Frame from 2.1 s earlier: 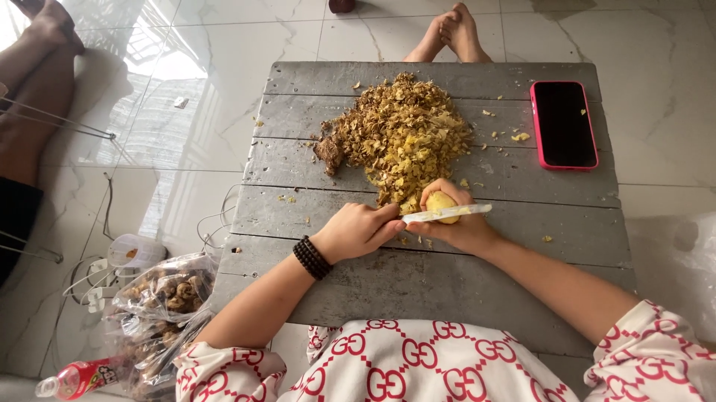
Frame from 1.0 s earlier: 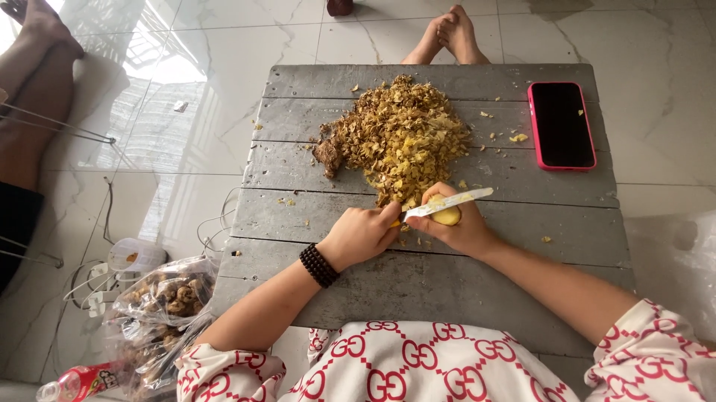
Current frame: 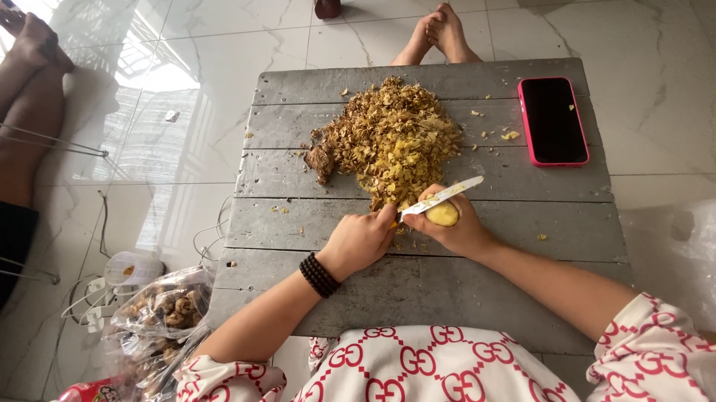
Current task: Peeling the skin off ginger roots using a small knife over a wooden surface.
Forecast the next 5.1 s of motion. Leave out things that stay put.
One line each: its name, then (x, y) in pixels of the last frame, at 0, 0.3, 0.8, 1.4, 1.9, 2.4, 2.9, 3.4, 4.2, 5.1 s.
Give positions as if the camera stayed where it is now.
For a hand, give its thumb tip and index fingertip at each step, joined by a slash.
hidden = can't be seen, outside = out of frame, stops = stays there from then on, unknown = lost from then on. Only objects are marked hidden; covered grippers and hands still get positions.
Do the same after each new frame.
small knife with orange handle: (432, 201) (433, 213) (433, 209) (434, 217) (433, 216) (432, 209) (425, 203) (425, 196) (429, 202) (445, 209)
left hand: (390, 230)/(387, 220) (387, 231)/(385, 221) (386, 229)/(386, 218) (388, 231)/(388, 220) (391, 233)/(386, 223) (390, 229)/(386, 219) (389, 226)/(384, 215) (391, 224)/(386, 212) (397, 224)/(391, 217) (405, 227)/(400, 211)

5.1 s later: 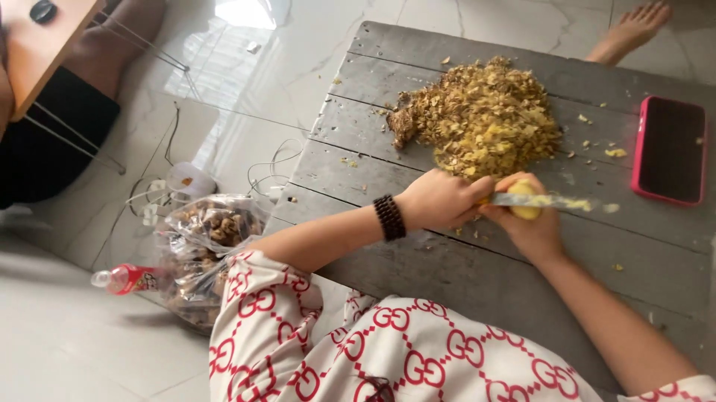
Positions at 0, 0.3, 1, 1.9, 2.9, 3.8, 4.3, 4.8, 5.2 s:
small knife with orange handle: (530, 200) (537, 199) (531, 198) (531, 186) (529, 198) (519, 208) (518, 208) (522, 200) (533, 187)
peeled yellow ginger root: (524, 200) (523, 199) (530, 202) (540, 198) (538, 197) (531, 205) (529, 205) (533, 206) (541, 204)
left hand: (479, 207)/(478, 190) (475, 205)/(481, 189) (475, 203)/(474, 190) (476, 200)/(472, 189) (471, 198)/(472, 188) (466, 201)/(470, 188) (462, 202)/(469, 190) (467, 195)/(471, 183) (472, 198)/(473, 188)
right hand: (477, 211)/(497, 194) (475, 206)/(498, 186) (486, 203)/(504, 195) (494, 198)/(509, 204) (490, 205)/(506, 197) (486, 205)/(501, 199) (484, 209)/(502, 202) (489, 202)/(507, 199) (496, 202)/(520, 200)

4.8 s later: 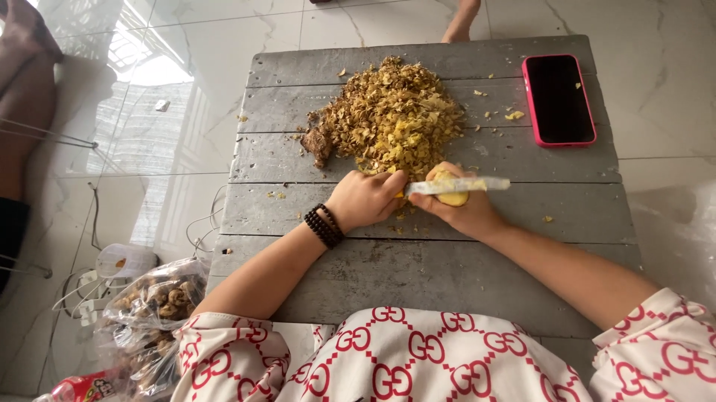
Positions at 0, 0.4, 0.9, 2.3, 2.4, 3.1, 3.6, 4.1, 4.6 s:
small knife with orange handle: (445, 186) (450, 172) (446, 177) (442, 217) (450, 202) (447, 180) (447, 180) (447, 188) (448, 193)
peeled yellow ginger root: (450, 190) (456, 186) (451, 185) (447, 205) (453, 203) (446, 192) (445, 194) stops
right hand: (412, 197)/(427, 189) (418, 195)/(438, 187) (412, 194)/(428, 186) (411, 212)/(428, 197) (417, 207)/(433, 195) (410, 198)/(426, 189) (410, 199)/(427, 192) (408, 203)/(425, 186) (409, 208)/(426, 196)

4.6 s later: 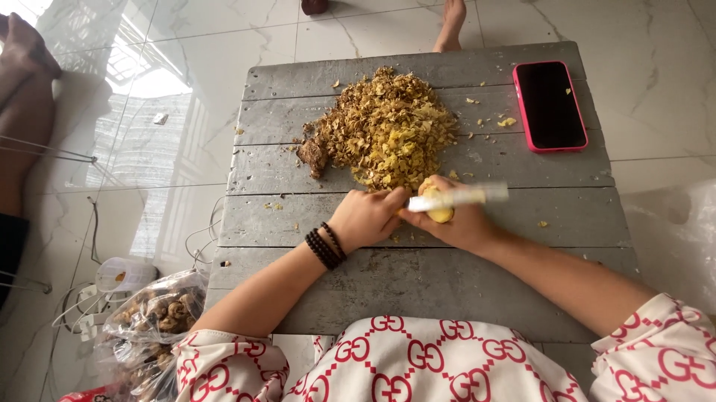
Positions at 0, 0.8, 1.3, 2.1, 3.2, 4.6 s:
small knife with orange handle: (444, 200) (445, 217) (447, 188) (446, 197) (446, 202) (444, 196)

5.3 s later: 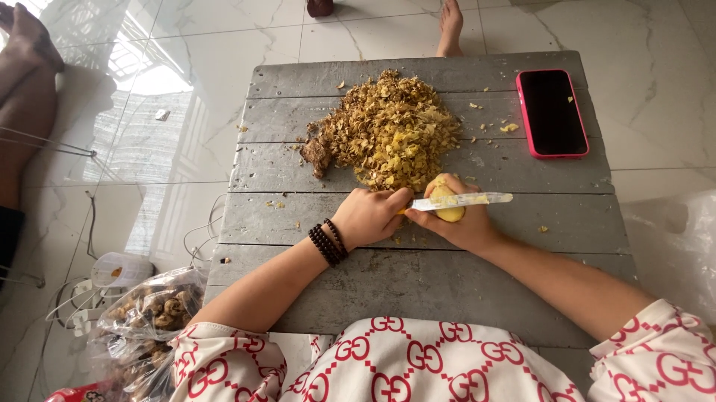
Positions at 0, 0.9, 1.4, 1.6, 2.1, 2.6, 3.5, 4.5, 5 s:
small knife with orange handle: (449, 202) (431, 170) (435, 179) (430, 174) (432, 172) (430, 170) (446, 182) (460, 171) (445, 170)
peeled yellow ginger root: (446, 203) (449, 199) (434, 205) (436, 204) (437, 204) (435, 204) (450, 194) (459, 184) (477, 174)
left hand: (400, 212)/(397, 202) (394, 199)/(389, 191) (396, 202)/(391, 193) (390, 197)/(387, 190) (393, 196)/(389, 188) (392, 197)/(387, 188) (407, 198)/(401, 182) (406, 191)/(425, 169) (395, 185)/(409, 166)
right hand: (409, 212)/(426, 200) (415, 201)/(425, 185) (409, 203)/(414, 178) (414, 196)/(419, 175) (418, 191)/(425, 178) (422, 191)/(423, 176) (426, 197)/(440, 186) (435, 191)/(442, 188) (451, 172)/(457, 168)

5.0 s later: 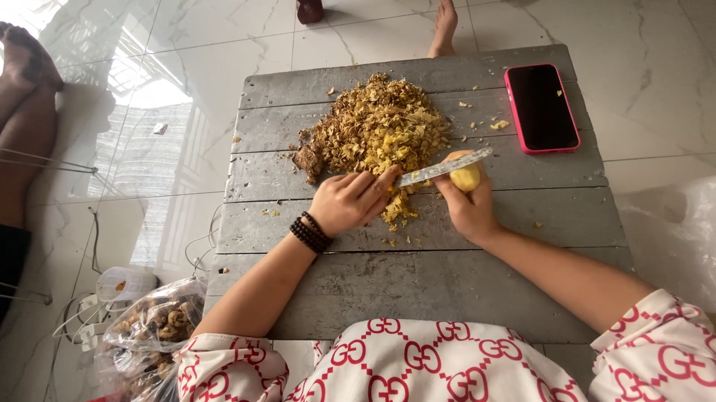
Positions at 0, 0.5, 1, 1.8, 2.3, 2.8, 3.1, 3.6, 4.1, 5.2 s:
small knife with orange handle: (433, 171) (399, 159) (458, 201) (410, 190) (434, 197) (404, 189) (412, 192) (395, 162) (414, 185) (422, 187)
peeled yellow ginger root: (464, 173) (459, 179) (439, 208) (461, 179) (438, 184) (437, 190) (449, 180) (443, 188) (435, 195) (459, 183)
left hand: (384, 188)/(397, 168) (372, 192)/(378, 203) (412, 221)/(407, 248) (365, 195)/(358, 218) (389, 220)/(383, 226) (377, 211)/(369, 220) (379, 211)/(372, 218) (364, 197)/(361, 196) (379, 209)/(374, 199) (371, 208)/(385, 188)
right hand: (439, 172)/(445, 169) (432, 180)/(438, 171) (416, 218)/(415, 202) (432, 184)/(438, 177) (418, 185)/(422, 175) (418, 184)/(422, 178) (420, 184)/(425, 187) (419, 192)/(419, 189) (412, 197)/(419, 190) (425, 190)/(433, 187)

